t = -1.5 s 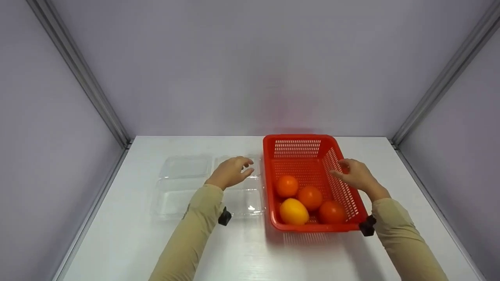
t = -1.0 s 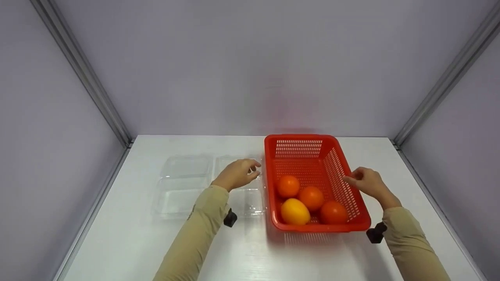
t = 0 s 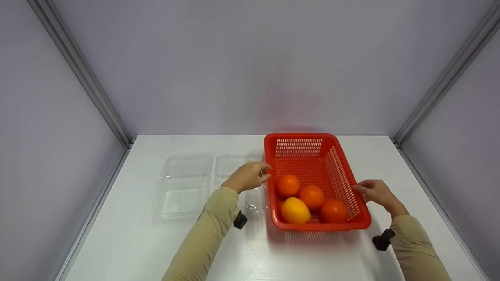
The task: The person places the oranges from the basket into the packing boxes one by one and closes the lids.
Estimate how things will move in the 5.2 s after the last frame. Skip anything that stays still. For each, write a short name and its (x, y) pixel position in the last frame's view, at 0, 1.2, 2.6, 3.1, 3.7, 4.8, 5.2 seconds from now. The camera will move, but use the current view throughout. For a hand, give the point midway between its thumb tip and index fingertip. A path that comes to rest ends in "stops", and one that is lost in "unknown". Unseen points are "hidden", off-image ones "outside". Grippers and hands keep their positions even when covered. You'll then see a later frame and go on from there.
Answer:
left hand: (271, 172) (291, 185) (298, 205) (294, 207) stops

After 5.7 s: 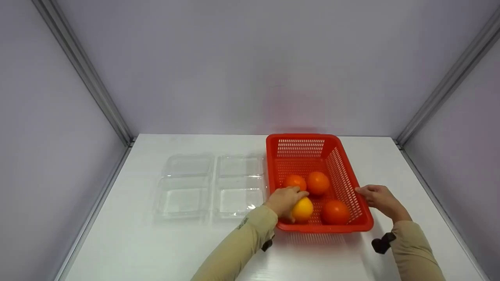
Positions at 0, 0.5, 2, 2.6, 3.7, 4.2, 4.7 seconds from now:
yellow orange: (301, 208) (302, 203) (301, 197) (295, 194) (288, 186) (283, 184) (276, 182)
left hand: (302, 206) (302, 201) (303, 196) (297, 194) (290, 185) (286, 183) (279, 181)

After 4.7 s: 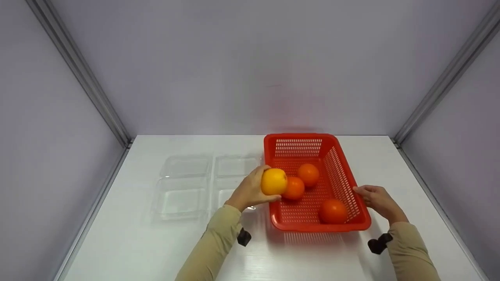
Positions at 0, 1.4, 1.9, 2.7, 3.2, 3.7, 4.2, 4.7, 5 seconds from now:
yellow orange: (273, 182) (253, 187) (252, 190) (253, 192) (253, 193) (253, 195) stops
left hand: (277, 181) (256, 186) (256, 189) (257, 191) (257, 194) (256, 195) (253, 188) stops

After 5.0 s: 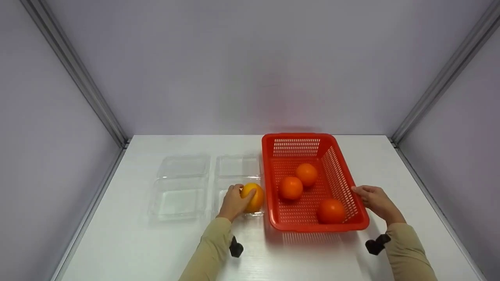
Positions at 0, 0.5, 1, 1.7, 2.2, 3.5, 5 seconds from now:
left hand: (251, 187) (250, 185) (248, 183) (249, 180) (250, 177) (260, 171) (276, 161)

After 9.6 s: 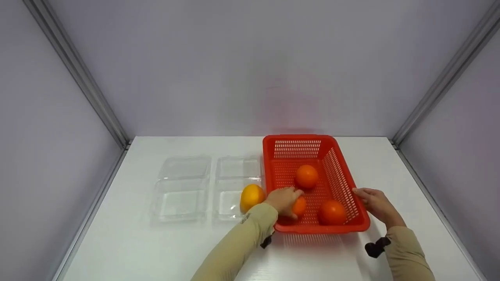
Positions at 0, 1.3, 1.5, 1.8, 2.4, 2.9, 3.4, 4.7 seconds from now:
deep orange-colored orange: (295, 206) (299, 199) (300, 198) (300, 197) (302, 198) (303, 196) (302, 194) (296, 187)
left hand: (301, 204) (303, 197) (303, 196) (304, 196) (306, 196) (306, 193) (306, 191) (301, 184)

